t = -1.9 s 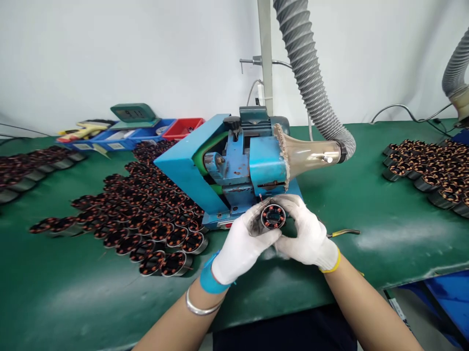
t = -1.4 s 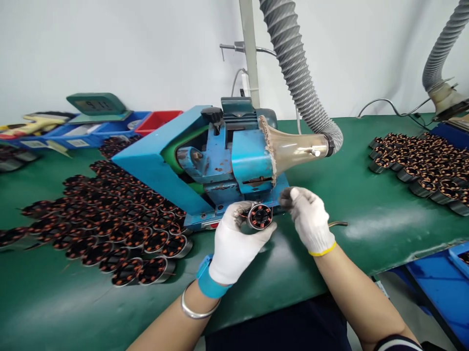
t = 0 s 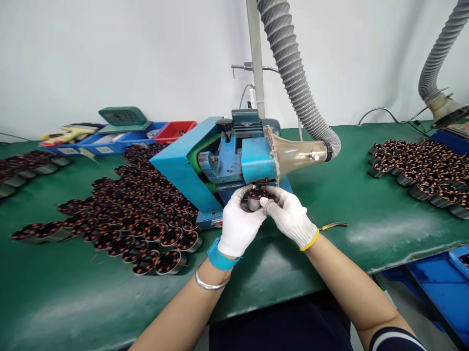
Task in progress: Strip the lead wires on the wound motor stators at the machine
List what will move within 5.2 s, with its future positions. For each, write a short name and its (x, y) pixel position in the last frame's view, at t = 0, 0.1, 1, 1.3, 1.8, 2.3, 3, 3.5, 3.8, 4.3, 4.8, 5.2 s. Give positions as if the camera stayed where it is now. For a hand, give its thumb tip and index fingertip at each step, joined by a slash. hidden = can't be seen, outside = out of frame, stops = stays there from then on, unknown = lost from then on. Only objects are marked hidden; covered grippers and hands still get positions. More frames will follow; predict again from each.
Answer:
copper-wound motor stator: (255, 198) (255, 196) (260, 194) (258, 194) (257, 193) (258, 193) (257, 193) (261, 210) (265, 208) (267, 213) (262, 206) (261, 196)
left hand: (270, 201)/(257, 187) (271, 200)/(258, 186) (274, 196)/(260, 185) (273, 196)/(258, 184) (272, 195)/(258, 185) (275, 194)/(260, 184) (273, 194)/(259, 186) (273, 216)/(257, 198) (275, 218)/(259, 195) (274, 221)/(269, 200) (272, 212)/(260, 193) (272, 199)/(260, 187)
right hand: (259, 199)/(257, 189) (260, 198)/(255, 189) (269, 194)/(264, 183) (267, 193)/(260, 182) (266, 192)/(259, 183) (266, 191)/(262, 183) (265, 190)/(261, 183) (267, 218)/(270, 198) (263, 225)/(263, 193) (285, 213)/(270, 196) (276, 196)/(272, 195) (262, 202)/(258, 195)

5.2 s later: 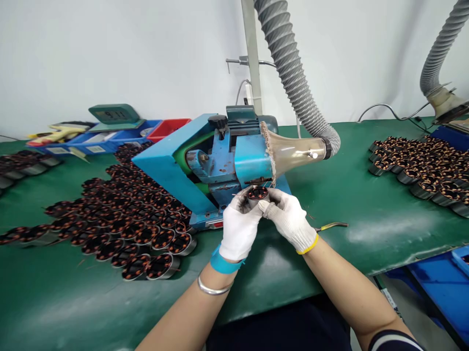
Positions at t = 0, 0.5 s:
copper-wound motor stator: (256, 197) (259, 212)
left hand: (268, 201)/(256, 188) (269, 213)/(260, 198)
right hand: (257, 204)/(254, 196) (259, 225)/(262, 203)

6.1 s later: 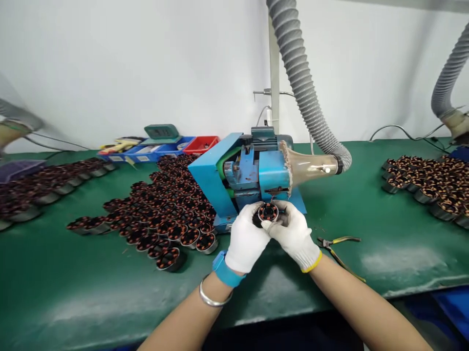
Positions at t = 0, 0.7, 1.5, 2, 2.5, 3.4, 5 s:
copper-wound motor stator: (267, 214) (271, 202) (265, 220) (276, 212) (268, 215) (279, 227) hidden
left hand: (273, 219)/(266, 205) (277, 211)/(271, 201) (277, 221)/(262, 206) (270, 233)/(277, 200) (275, 220)/(263, 199) (281, 230)/(281, 215) unknown
right hand: (261, 223)/(269, 205) (271, 209)/(272, 198) (264, 257)/(268, 208) (276, 225)/(280, 198) (292, 200)/(289, 198) (292, 201)/(291, 203) unknown

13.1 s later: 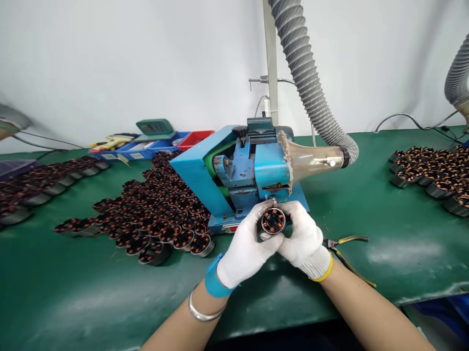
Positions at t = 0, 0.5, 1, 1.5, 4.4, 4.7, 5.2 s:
copper-wound motor stator: (273, 221) (272, 224) (271, 227) (265, 221) (276, 217) (273, 210) (273, 202)
left hand: (282, 232)/(275, 204) (281, 229)/(271, 208) (281, 228)/(265, 213) (279, 225)/(268, 210) (277, 223)/(265, 205) (278, 216)/(269, 200) (280, 208)/(274, 194)
right hand: (273, 234)/(275, 209) (287, 208)/(285, 212) (296, 200)/(296, 211) (267, 228)/(272, 213) (261, 224)/(268, 206) (266, 214)/(269, 198) (270, 205)/(271, 193)

